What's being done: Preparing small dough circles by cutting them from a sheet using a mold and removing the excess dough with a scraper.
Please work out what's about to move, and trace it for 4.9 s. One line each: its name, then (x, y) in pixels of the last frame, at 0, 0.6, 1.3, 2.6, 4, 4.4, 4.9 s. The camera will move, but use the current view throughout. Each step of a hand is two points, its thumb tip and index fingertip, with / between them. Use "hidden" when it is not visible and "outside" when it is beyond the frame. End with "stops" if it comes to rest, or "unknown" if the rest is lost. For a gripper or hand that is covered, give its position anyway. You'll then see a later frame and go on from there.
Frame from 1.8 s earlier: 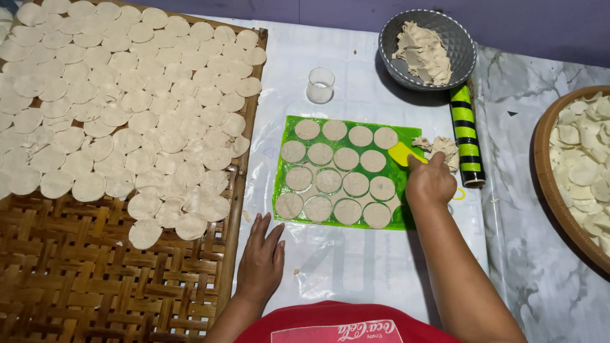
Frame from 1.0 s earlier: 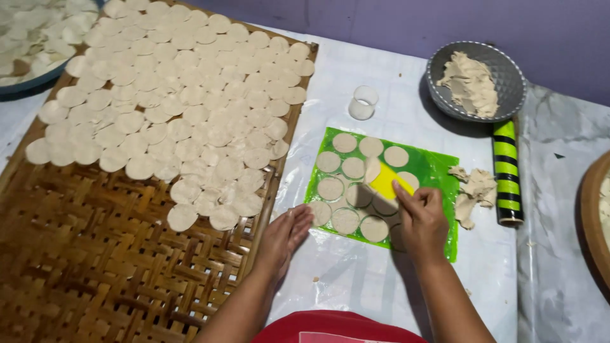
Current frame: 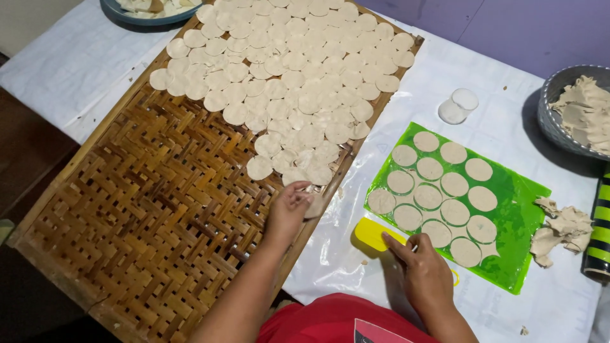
yellow plastic spatula: (381, 238) (396, 250) (409, 250) (497, 225) (415, 238) (424, 238) (476, 221)
beige dough circle: (313, 205) (248, 153) stops
beige dough circle: (482, 198) (482, 198) (482, 198) (482, 198) (242, 141) (233, 133) (237, 133)
left hand: (310, 199)/(311, 185) (243, 150)/(240, 134) (243, 149)/(232, 129) (351, 211)/(356, 190) (236, 140)/(233, 133) (223, 130)/(223, 128) (247, 137)/(228, 120)
right hand: (396, 259)/(385, 238) (413, 271)/(401, 250) (420, 269)/(415, 250) (497, 240)/(499, 227) (427, 261)/(421, 241) (432, 260)/(431, 240) (480, 239)/(483, 226)

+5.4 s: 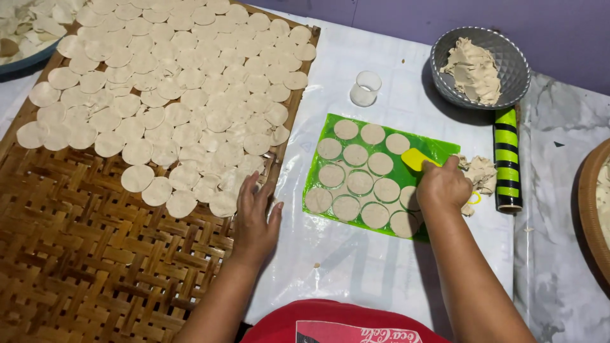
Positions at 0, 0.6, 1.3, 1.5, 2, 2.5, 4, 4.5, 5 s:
yellow plastic spatula: (420, 162) (404, 156) (317, 213) (322, 213) (340, 221) (356, 222) (469, 190) (468, 217) (451, 211)
beige dough circle: (397, 144) (386, 139) (281, 206) (231, 203) (164, 176) (152, 173) (182, 184) stops
left hand: (276, 206)/(272, 182) (296, 200)/(295, 183) (277, 203)/(281, 199) (228, 204)/(230, 201) (158, 178)/(155, 172) (153, 179)/(130, 161) (332, 241)/(324, 218) stops
right hand: (427, 167)/(433, 172) (409, 171)/(408, 158) (334, 228)/(320, 213) (341, 229)/(329, 214) (357, 238)/(346, 222) (372, 239)/(363, 223) (476, 197)/(470, 198) (479, 230)/(475, 222) (463, 223)/(455, 212)

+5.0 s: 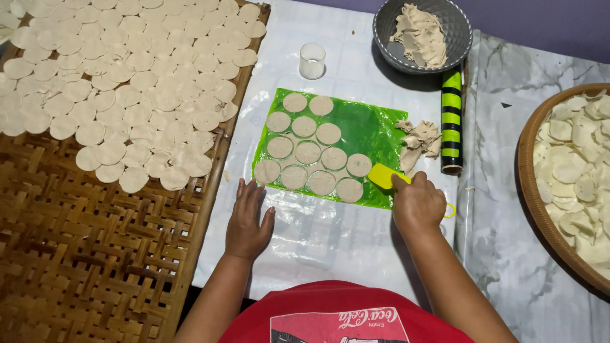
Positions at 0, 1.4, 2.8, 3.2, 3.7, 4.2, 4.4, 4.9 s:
yellow plastic spatula: (390, 178) (315, 207) (341, 218) (399, 217) (389, 217) (367, 207) (333, 222) (316, 223)
beige dough circle: (358, 165) (289, 201) (159, 193) (167, 194) (156, 198) stops
beige dough circle: (350, 190) (350, 190) (350, 190) (350, 190) (350, 190) (350, 189) (312, 207) (244, 205)
left hand: (272, 209)/(263, 187) (275, 195)/(287, 194) (158, 188)/(153, 188) (160, 190)/(156, 191) (143, 188)/(137, 185) (252, 202)/(263, 198) (284, 207)/(308, 217) (246, 201)/(249, 198)
right hand: (401, 188)/(394, 179) (336, 219)/(320, 204) (354, 232)/(349, 216) (409, 232)/(409, 221) (394, 231)/(395, 219) (377, 222)/(375, 207) (348, 236)/(342, 219) (331, 236)/(323, 221)

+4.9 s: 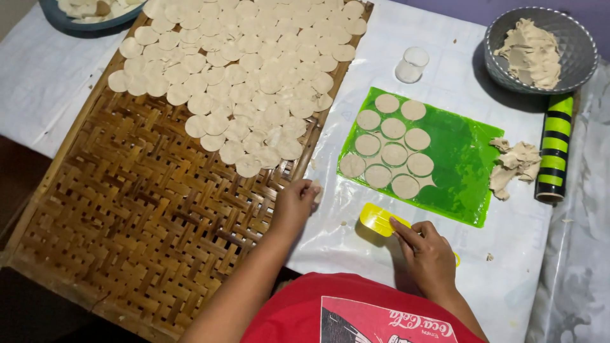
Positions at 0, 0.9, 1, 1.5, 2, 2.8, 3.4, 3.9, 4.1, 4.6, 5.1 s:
yellow plastic spatula: (385, 222) (388, 224) (387, 223) (400, 222) (441, 211) (374, 212) (404, 208) (415, 216) stops
beige dough circle: (315, 191) (285, 171) (285, 171) (283, 178) stops
small dough scraps: (427, 181) (427, 181) (427, 181) (427, 181) (427, 181) (357, 201) (350, 197) (373, 193) (375, 189) (354, 153) (380, 167)
left hand: (319, 188)/(320, 186) (273, 175)/(275, 171) (273, 174)/(276, 171) (267, 177)/(274, 181) (331, 208)/(326, 215) (333, 212)/(330, 216) (350, 198)/(350, 195) (375, 207)/(371, 190) (372, 198)/(371, 190) (350, 154)/(352, 150) (378, 166)/(375, 164)
right hand: (398, 238)/(393, 222) (400, 238)/(396, 223) (400, 239)/(395, 223) (412, 239)/(409, 223) (445, 227)/(447, 214) (390, 228)/(380, 211) (412, 224)/(411, 209) (420, 233)/(422, 217) stops

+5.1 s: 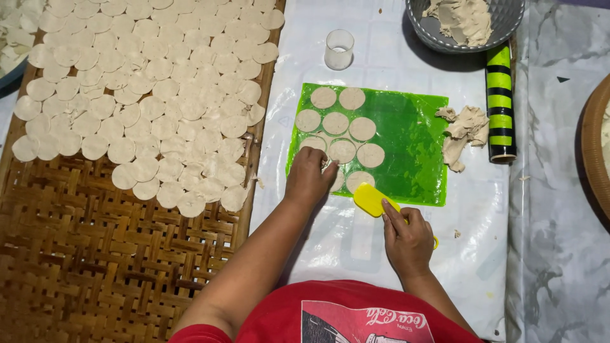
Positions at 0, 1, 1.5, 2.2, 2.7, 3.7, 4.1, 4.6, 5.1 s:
yellow plastic spatula: (376, 202) (377, 203) (378, 203) (382, 209) (397, 215) (390, 136) (381, 134) (349, 169) (340, 188)
beige dough circle: (362, 129) (362, 129) (362, 129) (362, 129) (362, 129) (362, 129) (356, 127) (318, 162) (248, 159)
small dough scraps: (327, 164) (326, 144) (331, 136) (462, 135) (466, 160) hidden hidden hidden hidden
left hand: (329, 161)/(324, 159) (325, 138)/(321, 132) (334, 139)/(334, 125) (469, 136)/(472, 125) (463, 152)/(481, 113) (336, 208)/(339, 204) (312, 183)/(325, 183) (305, 160)/(315, 158) (246, 161)/(247, 156)
right hand: (384, 218)/(383, 202) (386, 219)/(384, 202) (387, 219)/(385, 202) (388, 222)/(388, 208) (392, 225)/(394, 219) (402, 147)/(394, 136) (391, 146)/(387, 136) (366, 185)/(355, 167) (351, 202)/(347, 188)

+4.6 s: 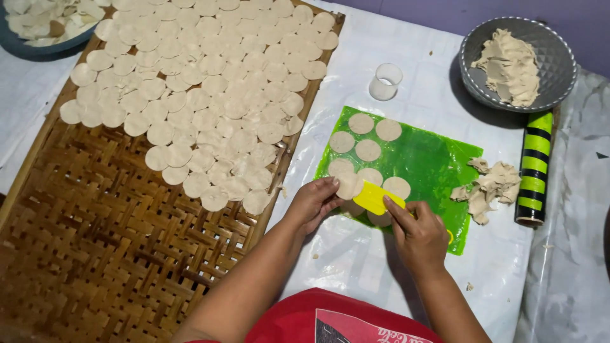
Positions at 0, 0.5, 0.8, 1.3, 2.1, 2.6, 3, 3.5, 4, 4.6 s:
yellow plastic spatula: (378, 199) (364, 215) (375, 219) (421, 215) (415, 196) (379, 213) (375, 218) (375, 225) (393, 224) (407, 165)
beige dough circle: (348, 185) (280, 168) (272, 169) (276, 170) (270, 172) stops
beige dough circle: (396, 188) (396, 188) (396, 188) (396, 188) (390, 187) (348, 204) (268, 196) (194, 205) (190, 207) (186, 204)
left hand: (335, 181)/(344, 181) (279, 170)/(279, 165) (264, 167)/(262, 161) (287, 185)/(279, 167) (335, 208)/(334, 198) (340, 196)/(351, 197) (269, 201)/(268, 191) (193, 206)/(191, 200) (196, 203)/(175, 185) (299, 232)/(296, 209)
right hand: (392, 219)/(385, 199) (373, 232)/(371, 217) (385, 234)/(383, 221) (429, 231)/(428, 220) (426, 210)/(424, 197) (395, 229)/(387, 214) (389, 234)/(384, 220) (389, 240)/(385, 226) (406, 241)/(405, 227) (417, 176)/(412, 170)

